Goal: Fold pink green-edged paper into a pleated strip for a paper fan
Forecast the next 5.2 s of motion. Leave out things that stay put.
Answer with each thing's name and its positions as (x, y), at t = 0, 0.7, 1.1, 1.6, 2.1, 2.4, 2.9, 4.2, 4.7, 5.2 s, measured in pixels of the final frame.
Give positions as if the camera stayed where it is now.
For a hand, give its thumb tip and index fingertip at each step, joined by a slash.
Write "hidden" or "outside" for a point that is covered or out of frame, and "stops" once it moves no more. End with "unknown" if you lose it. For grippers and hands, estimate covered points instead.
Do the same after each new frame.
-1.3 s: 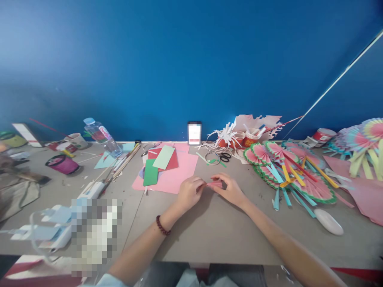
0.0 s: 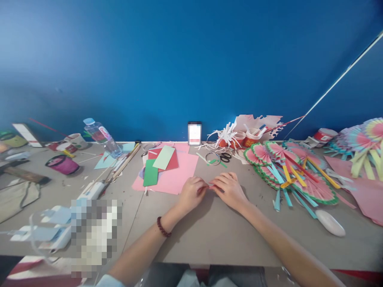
pleated pink paper with green edges: (210, 186) (211, 185) (209, 185) (209, 186) (209, 191) (211, 189) (213, 196) (210, 197) (206, 192) (203, 187)
left hand: (206, 185)/(208, 188) (206, 186)/(208, 177) (205, 183)/(204, 174) (205, 183)/(203, 176) (208, 187)/(207, 177) (207, 184)/(203, 171) (205, 179)/(204, 183) (201, 178)/(196, 185) (196, 172)/(194, 179) (192, 169)/(191, 176)
right hand: (211, 186)/(209, 186) (214, 183)/(213, 188) (215, 183)/(213, 187) (213, 184)/(213, 188) (209, 190)/(210, 195) (211, 186)/(211, 193) (207, 187)/(208, 193) (205, 190)/(208, 196) (207, 193)/(205, 196) (206, 189)/(206, 191)

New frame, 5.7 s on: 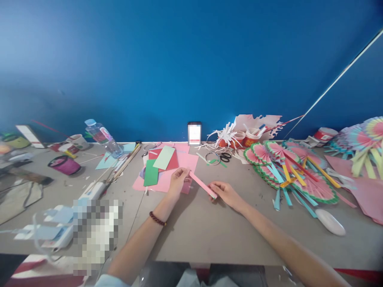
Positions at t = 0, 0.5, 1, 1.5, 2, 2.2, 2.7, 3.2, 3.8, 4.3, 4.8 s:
left hand: (190, 169)/(189, 174) (188, 167)/(188, 173) (188, 168)/(187, 173) (187, 168)/(186, 172) (199, 175)/(198, 176) (199, 175)/(197, 179) (204, 178)/(201, 185) (203, 177)/(201, 183) (202, 176)/(199, 183) (201, 176)/(199, 182) (197, 173)/(196, 179)

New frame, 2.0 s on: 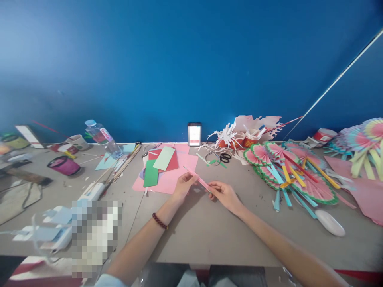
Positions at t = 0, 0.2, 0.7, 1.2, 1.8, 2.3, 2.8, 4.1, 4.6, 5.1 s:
pleated pink paper with green edges: (200, 180) (201, 182) (204, 186) (203, 183) (201, 183) (201, 182) (199, 181) (200, 182) (206, 192) (207, 195)
left hand: (199, 176)/(198, 177) (199, 176)/(197, 179) (204, 179)/(201, 185) (203, 178)/(201, 184) (202, 177)/(199, 184) (201, 176)/(199, 183) (197, 173)/(196, 179) (197, 173)/(197, 176) (203, 178)/(203, 185) (204, 179)/(202, 187)
right hand: (207, 187)/(206, 187) (206, 189)/(206, 188) (207, 189)/(207, 192) (208, 186)/(206, 192) (207, 188)/(207, 192) (211, 187)/(210, 193) (212, 181)/(205, 190) (208, 191)/(210, 195) (207, 190)/(206, 195) (205, 192)/(210, 198)

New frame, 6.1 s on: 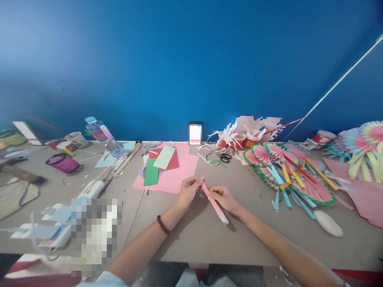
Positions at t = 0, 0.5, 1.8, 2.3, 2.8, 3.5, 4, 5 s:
pleated pink paper with green edges: (213, 202) (211, 197) (213, 198) (212, 197) (213, 197) (208, 188) (210, 189) (217, 190)
left hand: (204, 177)/(204, 185) (208, 180)/(206, 185) (218, 198)/(223, 191) (217, 197)/(222, 194) (217, 199)/(221, 192) (215, 191)/(216, 187) (209, 189)/(214, 183) (209, 191)/(221, 184)
right hand: (207, 192)/(211, 200) (211, 185)/(205, 193) (211, 194)/(207, 191) (211, 195)/(207, 195) (211, 195)/(207, 195) (209, 194)/(209, 194) (216, 188)/(214, 183) (217, 187)/(218, 188)

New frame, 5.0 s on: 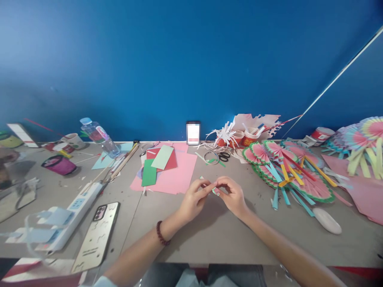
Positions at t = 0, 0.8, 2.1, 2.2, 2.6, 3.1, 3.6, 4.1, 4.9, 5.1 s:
pleated pink paper with green edges: (214, 190) (212, 184) (206, 156) (206, 155) (212, 154) (209, 155) (210, 155) (213, 161) stops
left hand: (206, 191)/(218, 183) (208, 192)/(218, 181) (202, 163)/(209, 153) (203, 162)/(209, 152) (209, 158)/(216, 149) (209, 159)/(212, 153) (206, 157)/(212, 153) (208, 160)/(213, 156) (210, 161)/(218, 157) (208, 161)/(219, 157)
right hand: (215, 187)/(215, 188) (215, 188)/(211, 189) (210, 160)/(206, 158) (211, 159)/(207, 158) (216, 157)/(211, 153) (214, 159)/(213, 154) (212, 159)/(210, 155) (216, 157)/(214, 159) stops

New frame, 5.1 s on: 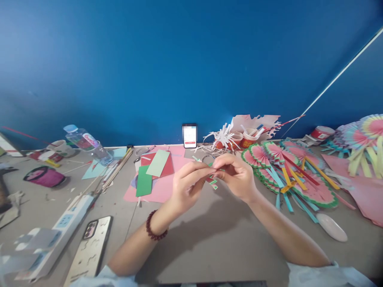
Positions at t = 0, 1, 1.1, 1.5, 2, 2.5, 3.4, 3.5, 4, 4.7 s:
left hand: (206, 174)/(218, 171) (203, 175)/(216, 169) (203, 175)/(216, 169) (202, 174)/(217, 170) (205, 174)/(217, 168) (212, 175)/(214, 170) (204, 171)/(214, 167) (206, 171)/(212, 161) (206, 172)/(212, 159) (206, 173)/(211, 168)

